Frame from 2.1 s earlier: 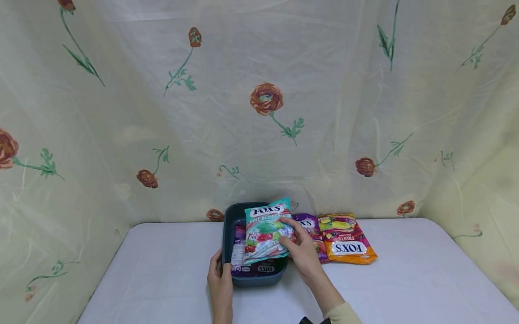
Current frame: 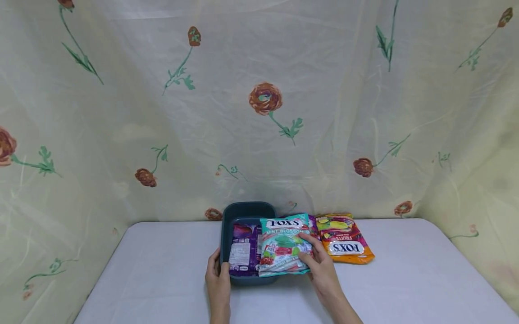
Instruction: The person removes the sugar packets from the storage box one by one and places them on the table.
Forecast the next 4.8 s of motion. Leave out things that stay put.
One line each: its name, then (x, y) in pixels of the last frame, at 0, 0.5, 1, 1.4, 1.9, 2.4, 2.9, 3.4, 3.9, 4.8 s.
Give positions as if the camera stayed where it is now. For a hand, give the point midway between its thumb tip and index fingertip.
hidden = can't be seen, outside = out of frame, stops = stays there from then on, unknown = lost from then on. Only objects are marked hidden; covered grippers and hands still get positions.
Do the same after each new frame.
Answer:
teal Fox's Mint Blossom candy packet: (285, 245) (290, 249) (294, 252) (300, 255) (306, 258) (311, 262) (311, 268) (311, 275) (312, 282) (313, 285)
right hand: (307, 235) (311, 240) (316, 242) (321, 245) (328, 248) (333, 252) (330, 257) (331, 263) (332, 272) (332, 276)

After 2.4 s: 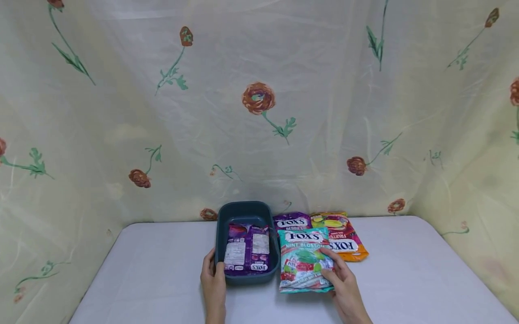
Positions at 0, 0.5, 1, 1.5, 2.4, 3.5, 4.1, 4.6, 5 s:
teal Fox's Mint Blossom candy packet: (305, 260) (305, 266) (305, 273) (306, 281) stops
right hand: (327, 250) (325, 255) (326, 261) (326, 270) (326, 274) (319, 252) (296, 226) (285, 223) (279, 220)

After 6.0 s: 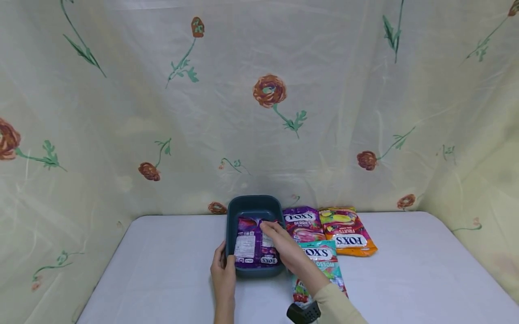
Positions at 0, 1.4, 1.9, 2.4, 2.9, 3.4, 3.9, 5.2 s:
purple Fox's candy packet with white labels: (257, 242) (255, 241) (252, 240) (254, 239) (255, 237) (256, 234) (260, 235) (270, 237)
right hand: (272, 218) (272, 226) (268, 225) (270, 225) (272, 222) (277, 219) (283, 219) (295, 222)

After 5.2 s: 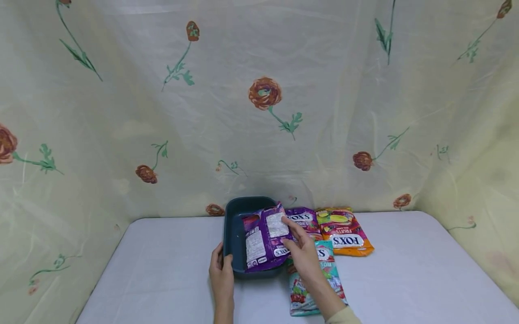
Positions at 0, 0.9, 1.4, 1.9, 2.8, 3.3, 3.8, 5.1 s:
purple Fox's candy packet with white labels: (268, 238) (275, 240) (282, 239) (290, 240) (304, 244) (311, 246) (320, 254) (363, 272)
right hand: (292, 223) (300, 224) (308, 224) (315, 226) (328, 229) (335, 230) (344, 238) (382, 257)

